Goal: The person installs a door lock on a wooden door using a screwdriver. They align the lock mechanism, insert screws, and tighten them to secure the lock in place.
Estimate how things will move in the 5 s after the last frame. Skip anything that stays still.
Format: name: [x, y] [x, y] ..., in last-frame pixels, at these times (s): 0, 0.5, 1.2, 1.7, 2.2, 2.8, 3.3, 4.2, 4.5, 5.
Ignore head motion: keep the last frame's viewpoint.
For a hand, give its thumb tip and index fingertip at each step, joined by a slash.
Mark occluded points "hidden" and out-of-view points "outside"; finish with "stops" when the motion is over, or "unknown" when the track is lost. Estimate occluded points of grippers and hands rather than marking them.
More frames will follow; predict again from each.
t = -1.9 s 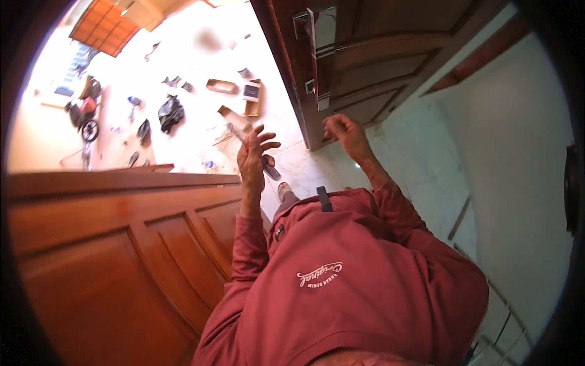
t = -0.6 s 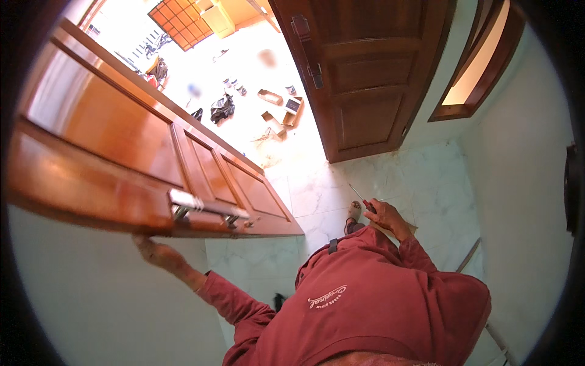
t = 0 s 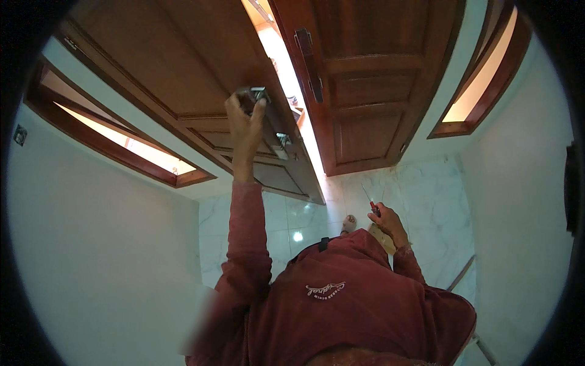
wooden door leaf with lock and chrome handle: [208, 96] [220, 95] [221, 92] [221, 92] [221, 92] [216, 82] [222, 83] stops
red and black screwdriver: [373, 206] [381, 201] [382, 213] [385, 220] [387, 225] [390, 212] [392, 202] [394, 222] [395, 228] [383, 216]
left hand: [262, 102]/[245, 91] [275, 63]/[264, 52] [272, 66]/[262, 62] [300, 285]/[298, 284] [278, 177]/[275, 181] [272, 49]/[264, 51] [271, 39]/[260, 40] [304, 158]/[300, 162] [296, 258]/[290, 262] [299, 287]/[293, 290]
right hand: [370, 215]/[377, 211] [376, 208]/[384, 206] [378, 221]/[385, 219] [389, 278]/[393, 282] [382, 231]/[385, 234] [379, 250]/[381, 254] [386, 204]/[389, 211] [387, 236]/[389, 242] [387, 233]/[390, 237] [382, 232]/[380, 227]

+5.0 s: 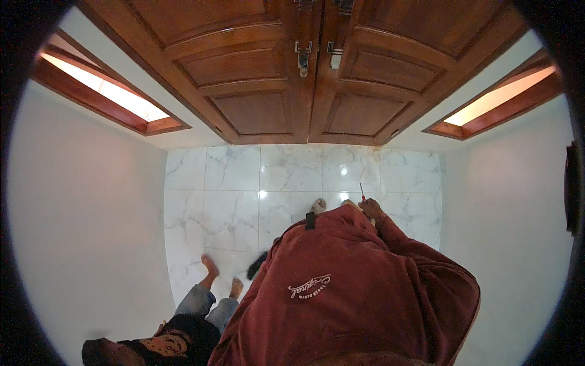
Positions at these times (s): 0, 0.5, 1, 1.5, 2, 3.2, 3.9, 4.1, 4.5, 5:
red and black screwdriver: [363, 197] hidden hidden hidden hidden [331, 64] [330, 49] [328, 45] [337, 67] [327, 99]
left hand: [273, 257]/[267, 260] [278, 263]/[271, 264] [279, 271]/[274, 271] [246, 278]/[242, 277] [289, 247]/[290, 242] [310, 55]/[294, 31] [316, 57]/[304, 35] [314, 58]/[303, 36] [304, 70]/[295, 49] [315, 106]/[313, 96]
right hand: [359, 213]/[357, 206] [361, 236]/[365, 235] [365, 247]/[369, 245] [345, 232]/[347, 232] [377, 248]/[384, 250] [313, 52]/[325, 42] [312, 43]/[324, 40] [311, 41]/[324, 38] [328, 60]/[334, 50] [339, 91]/[324, 91]

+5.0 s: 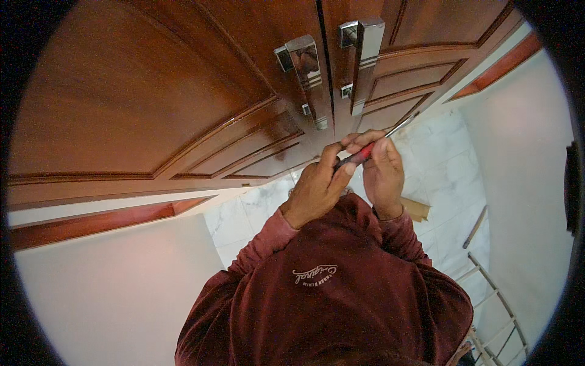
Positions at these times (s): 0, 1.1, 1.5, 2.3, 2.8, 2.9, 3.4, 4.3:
red and black screwdriver: [367, 151] [336, 222] [296, 192] [273, 219] [275, 208] [272, 176] [240, 98] [246, 99]
left hand: [353, 167]/[341, 145] [321, 227]/[325, 218] [281, 199]/[306, 180] [257, 219]/[267, 209] [262, 211]/[274, 195] [257, 192]/[265, 169] [227, 119]/[220, 99] [236, 119]/[228, 99]
right hand: [385, 140]/[359, 142] [438, 214]/[439, 203] [317, 219]/[326, 209] [280, 233]/[289, 227] [287, 208]/[302, 197] [338, 193]/[349, 177] [332, 130]/[335, 122] [318, 106]/[342, 87]

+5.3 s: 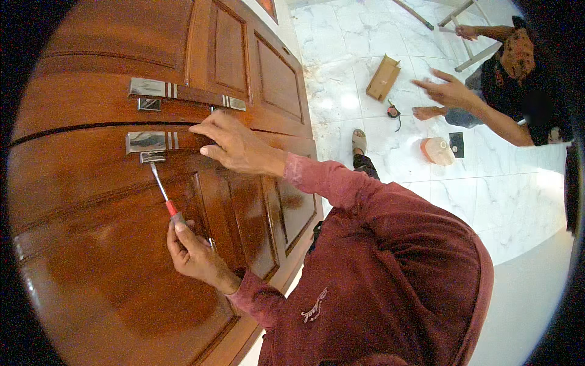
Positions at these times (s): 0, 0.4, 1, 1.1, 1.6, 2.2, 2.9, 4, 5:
red and black screwdriver: [171, 208] [173, 202] [173, 204] [173, 203] [170, 208] [241, 224] [268, 190] [166, 115] [271, 96]
left hand: [177, 224]/[176, 217] [184, 215]/[177, 211] [183, 216]/[176, 215] [183, 218]/[178, 216] [184, 219]/[171, 220] [252, 228]/[256, 218] [282, 183]/[265, 184] [181, 149]/[162, 164] [307, 101]/[282, 107]
right hand: [201, 150]/[193, 127] [187, 130]/[176, 112] [250, 143]/[242, 143] [257, 152]/[249, 152] [290, 173]/[284, 174] [231, 71]/[220, 61] [298, 195]/[260, 185] [190, 133]/[172, 126] [284, 96]/[268, 104]

